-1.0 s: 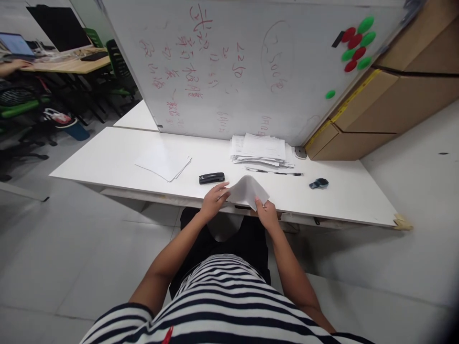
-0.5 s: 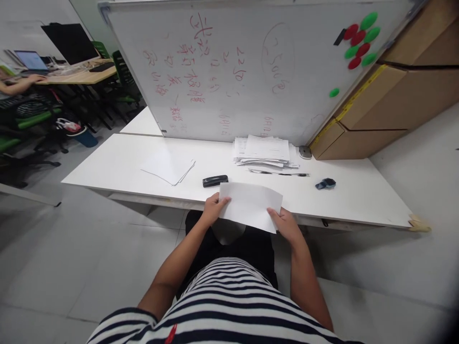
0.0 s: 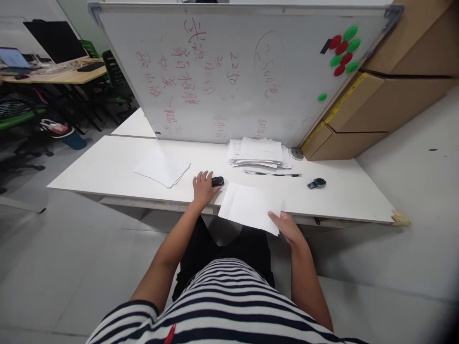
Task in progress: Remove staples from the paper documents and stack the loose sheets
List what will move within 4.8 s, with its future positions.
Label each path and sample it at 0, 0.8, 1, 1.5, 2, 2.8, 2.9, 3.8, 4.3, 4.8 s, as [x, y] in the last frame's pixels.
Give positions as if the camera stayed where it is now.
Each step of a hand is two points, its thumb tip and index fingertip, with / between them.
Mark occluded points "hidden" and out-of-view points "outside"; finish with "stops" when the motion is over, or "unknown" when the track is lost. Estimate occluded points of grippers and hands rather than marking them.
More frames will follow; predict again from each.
white paper document: [250, 207] [241, 198] [239, 198] [241, 196] [243, 195] [243, 195] [243, 193] [258, 198] [254, 204] [264, 161]
left hand: [220, 187]/[214, 176] [216, 192]/[212, 185] [213, 194]/[212, 184] [229, 171]/[221, 168] [232, 177]/[225, 168] [233, 175]/[227, 167] [228, 166]/[225, 161] [209, 180]/[210, 184] [210, 179]/[211, 184] [207, 176]/[209, 183]
right hand: [268, 212]/[265, 211] [257, 201]/[254, 203] [254, 200]/[254, 203] [256, 198]/[256, 198] [259, 196]/[259, 198] [258, 195]/[258, 195] [258, 194]/[258, 193] [280, 199]/[280, 201] [273, 205]/[278, 212] [281, 159]/[282, 160]

